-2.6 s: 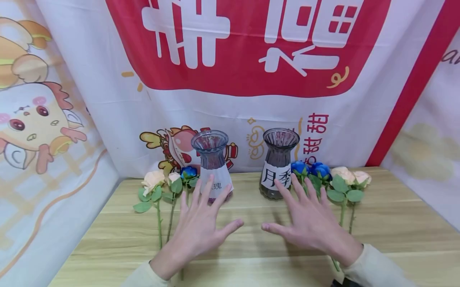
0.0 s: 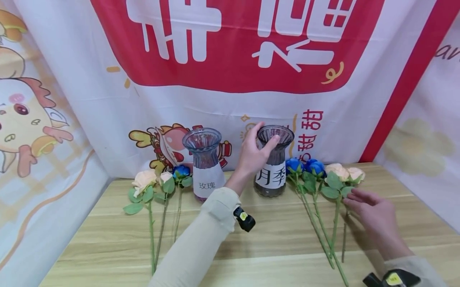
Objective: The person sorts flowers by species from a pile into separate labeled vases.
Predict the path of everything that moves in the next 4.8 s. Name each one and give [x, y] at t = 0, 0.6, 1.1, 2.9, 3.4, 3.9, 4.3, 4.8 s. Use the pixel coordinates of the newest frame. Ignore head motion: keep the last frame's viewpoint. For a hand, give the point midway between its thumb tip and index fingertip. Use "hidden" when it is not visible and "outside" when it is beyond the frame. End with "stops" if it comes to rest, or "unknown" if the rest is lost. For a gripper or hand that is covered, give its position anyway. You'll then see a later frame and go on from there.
small peach rose: [353, 183] [353, 183] [353, 185] [388, 154] [401, 151] [397, 146] [394, 141] [379, 121]
right hand: [343, 195] [340, 198] [345, 202] [355, 167] [361, 156] unknown

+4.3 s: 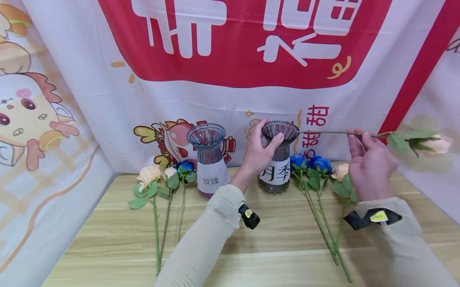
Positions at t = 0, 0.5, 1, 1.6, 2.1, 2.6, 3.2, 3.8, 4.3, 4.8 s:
small peach rose: [402, 138] [387, 117] [364, 100] [326, 94] [310, 97] [288, 115] [275, 115] stops
right hand: [361, 131] [346, 120] [320, 112] [295, 117] [289, 121] [292, 123] [306, 126] [332, 137] [350, 158] [351, 187]

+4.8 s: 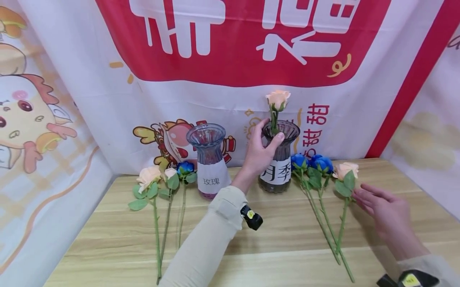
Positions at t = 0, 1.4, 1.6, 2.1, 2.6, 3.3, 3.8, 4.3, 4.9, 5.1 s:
large peach rose: [346, 187] [346, 187] [345, 187] [352, 174] [367, 149] [378, 132] [385, 120] [377, 106] [365, 99] [359, 100]
right hand: [353, 186] [343, 202] [341, 202] [346, 188] [347, 159] unknown

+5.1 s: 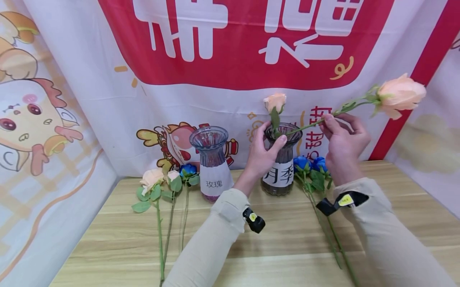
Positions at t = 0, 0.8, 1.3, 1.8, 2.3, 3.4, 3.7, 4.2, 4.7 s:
large peach rose: [362, 102] [338, 99] [319, 106] [308, 118] stops
left hand: [273, 128] [273, 128] [273, 128] [272, 128] [273, 128] [225, 162] [191, 177] [160, 198] [157, 209]
right hand: [327, 111] [308, 112] [296, 121] [295, 132] [293, 147] [291, 148] stops

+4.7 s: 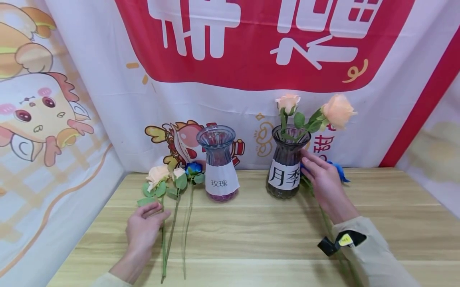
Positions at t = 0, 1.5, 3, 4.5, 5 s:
large peach rose: [160, 191] [161, 190] [150, 149] [183, 140] [202, 130]
left hand: [162, 205] [157, 212] [176, 161] [222, 137] [242, 133]

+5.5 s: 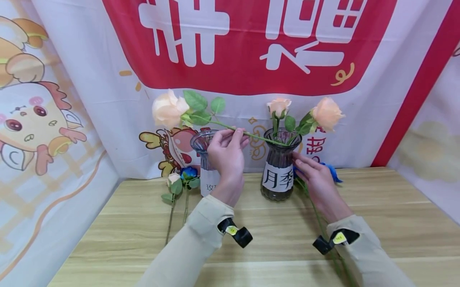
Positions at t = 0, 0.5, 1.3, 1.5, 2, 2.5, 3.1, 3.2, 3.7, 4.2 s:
large peach rose: [199, 117] [220, 104] [245, 108] [249, 108] [262, 118] stops
left hand: [238, 129] [249, 124] [261, 128] [262, 127] [260, 133] [237, 154] [186, 180] [179, 185] [167, 208] [168, 214]

